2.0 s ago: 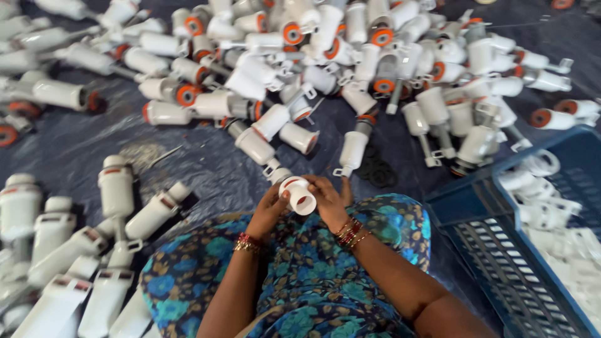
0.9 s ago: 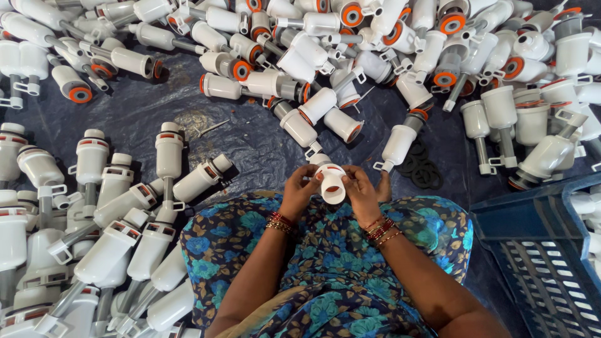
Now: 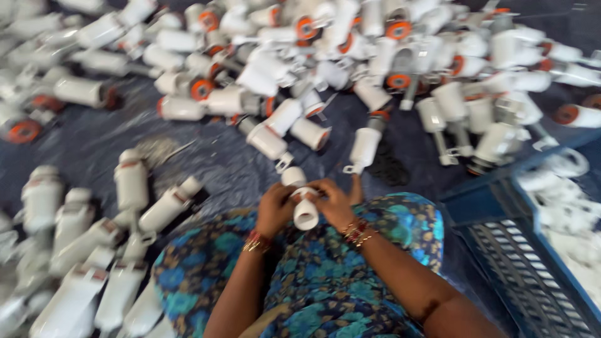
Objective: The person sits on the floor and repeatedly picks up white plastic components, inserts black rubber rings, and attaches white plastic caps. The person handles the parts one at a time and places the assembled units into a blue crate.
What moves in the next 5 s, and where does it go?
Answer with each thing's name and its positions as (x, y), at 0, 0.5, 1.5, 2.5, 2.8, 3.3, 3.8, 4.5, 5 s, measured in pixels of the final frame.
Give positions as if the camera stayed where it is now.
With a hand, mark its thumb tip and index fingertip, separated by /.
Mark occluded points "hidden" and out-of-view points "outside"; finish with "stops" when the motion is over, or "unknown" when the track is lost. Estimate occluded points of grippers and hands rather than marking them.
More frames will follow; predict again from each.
white valve body with grey stem: (294, 177) (301, 176) (297, 179) (301, 169) (303, 168) (306, 171) (288, 178) (280, 182) (299, 194)
white slotted plastic cap: (305, 210) (308, 211) (305, 218) (299, 195) (297, 199) (283, 187) (242, 187) (240, 168) (268, 170)
left hand: (300, 196)/(298, 189) (303, 195)/(302, 189) (302, 203)/(298, 194) (306, 212)/(291, 178) (308, 214)/(290, 178) (277, 193)/(279, 169) (207, 193)/(249, 175) (260, 163)/(255, 150) (293, 177)/(283, 156)
right hand: (308, 196)/(310, 187) (309, 195)/(310, 188) (302, 205)/(304, 191) (310, 192)/(306, 183) (306, 196)/(306, 183) (307, 197)/(315, 168) (298, 198)/(285, 163) (275, 201)/(282, 157) (285, 217)/(287, 169)

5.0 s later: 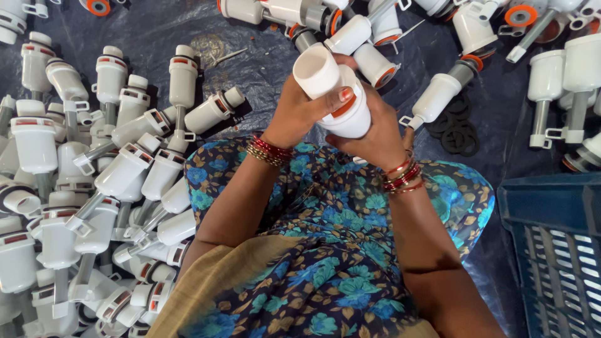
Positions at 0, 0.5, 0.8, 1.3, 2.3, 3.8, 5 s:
white valve body with grey stem: (349, 117) (354, 130) (353, 115) (351, 127) (351, 121) (353, 163) (351, 180)
white slotted plastic cap: (321, 78) (324, 88) (317, 78) (314, 86) (312, 93) (323, 130) (319, 158)
left hand: (348, 93)/(344, 63) (344, 103)/(347, 78) (346, 79)/(331, 54) (331, 94)/(329, 68) (339, 97)/(324, 73) (363, 114)/(361, 82) (342, 185)/(348, 164)
right hand: (327, 139)/(345, 83) (334, 156)/(340, 98) (328, 131)/(352, 80) (331, 156)/(340, 100) (327, 141)/(346, 86) (324, 158)/(329, 106) (329, 196)/(312, 143)

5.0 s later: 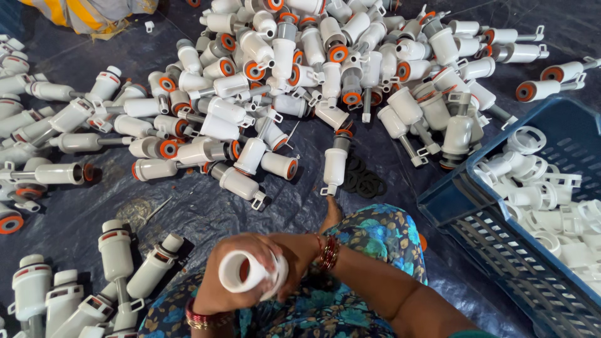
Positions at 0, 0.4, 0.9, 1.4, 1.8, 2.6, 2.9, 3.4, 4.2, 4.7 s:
white valve body with grey stem: (277, 275) (259, 232) (266, 234) (265, 237) (268, 247) (257, 233) (256, 221) (258, 229) (255, 226) (268, 207)
white slotted plastic cap: (244, 271) (227, 231) (236, 231) (235, 238) (238, 260) (252, 233) (254, 221) (242, 227) (252, 226) (264, 206)
left hand: (269, 284)/(263, 265) (244, 217)/(224, 210) (253, 225)/(233, 214) (251, 230)/(233, 220) (257, 253)/(240, 238) (270, 230)/(255, 220) (271, 219)/(253, 211) (261, 215)/(242, 210) (262, 215)/(245, 210) (242, 221)/(241, 199)
right hand: (270, 299)/(237, 262) (241, 248)/(244, 208) (248, 256)/(244, 218) (244, 261)/(245, 219) (247, 264)/(249, 226) (258, 248)/(249, 222) (284, 214)/(286, 190) (384, 194)/(387, 173) (385, 168)/(387, 168) (255, 196)/(247, 189)

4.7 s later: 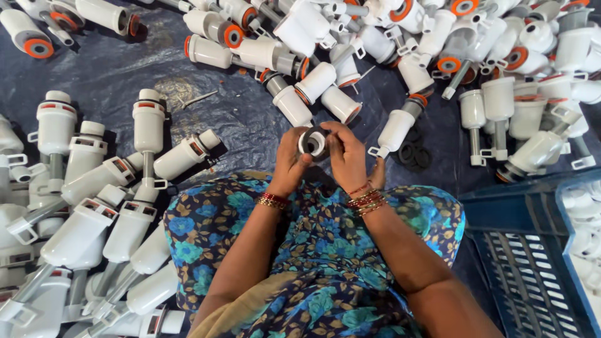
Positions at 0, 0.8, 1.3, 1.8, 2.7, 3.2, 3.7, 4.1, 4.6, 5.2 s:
white valve body with grey stem: (312, 146) (315, 143) (292, 149) hidden hidden (18, 171) stops
white slotted plastic cap: (312, 144) (316, 140) (291, 149) hidden hidden hidden (1, 141) stops
white valve body with grey stem and orange seal: (397, 129) (397, 129) (397, 129) (402, 125) (311, 158) (303, 155) (300, 160) (300, 154) (311, 124) (315, 152)
left hand: (310, 155)/(308, 131) (301, 145)/(304, 125) (309, 161)/(290, 132) (242, 120)/(204, 106) (305, 168)/(288, 133) (285, 156)/(267, 151) (285, 154)/(271, 158) (284, 150)/(274, 151) (289, 138)/(290, 140) (297, 159)/(291, 159)
right hand: (328, 134)/(323, 124) (313, 151)/(311, 130) (316, 155)/(311, 131) (390, 125)/(424, 113) (324, 177)/(320, 137) (368, 188)/(375, 167) (406, 242)/(406, 236) (433, 255)/(433, 252) (446, 290)/(444, 288) outside

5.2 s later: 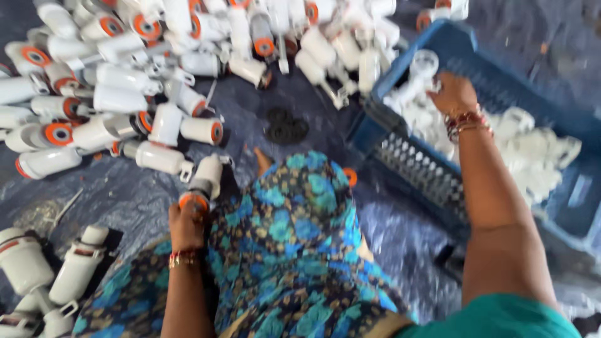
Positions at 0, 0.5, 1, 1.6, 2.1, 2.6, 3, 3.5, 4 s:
white valve body with grey stem and orange seal: (205, 180) (206, 173) (189, 170) (176, 158) (182, 158) (185, 160) (183, 160) (183, 166) (191, 162)
white slotted plastic cap: hidden hidden (244, 162) (199, 184) (202, 187) (197, 190) (195, 195) (201, 200) (208, 207)
left hand: (188, 196)/(187, 199) (192, 190)/(191, 184) (185, 178)/(191, 173) (182, 183)/(191, 173) (181, 185)/(188, 178) (177, 189)/(183, 183) (177, 192)/(179, 185) (184, 193)/(186, 188) (199, 197)/(194, 189)
right hand: (425, 90)/(439, 77) (442, 122)/(456, 109) (266, 148)/(251, 145) (204, 170)/(196, 163) (207, 172)/(204, 169) (206, 183)/(207, 176) (205, 185)/(205, 178) (205, 188)/(204, 180) (201, 195)/(203, 184)

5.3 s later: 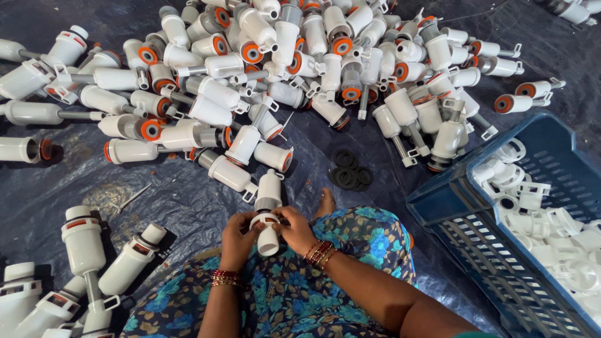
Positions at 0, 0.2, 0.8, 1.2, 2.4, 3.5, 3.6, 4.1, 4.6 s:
white slotted plastic cap: (267, 236) (266, 242) (270, 251) (265, 247) (265, 230) (266, 224) (266, 223) (271, 234) (269, 225)
left hand: (263, 224)/(256, 214) (263, 230)/(259, 221) (268, 237)/(264, 228) (264, 238)/(257, 227) (253, 223)/(252, 216) (255, 218)/(252, 212) (251, 217)/(252, 211) (267, 225)/(261, 212) (280, 235)/(261, 205)
right hand: (271, 225)/(272, 213) (268, 234)/(270, 220) (266, 240)/(270, 227) (270, 240)/(270, 225) (274, 223)/(272, 212) (275, 216)/(272, 209) (275, 214)/(272, 208) (271, 219)/(272, 212) (271, 213)/(270, 204)

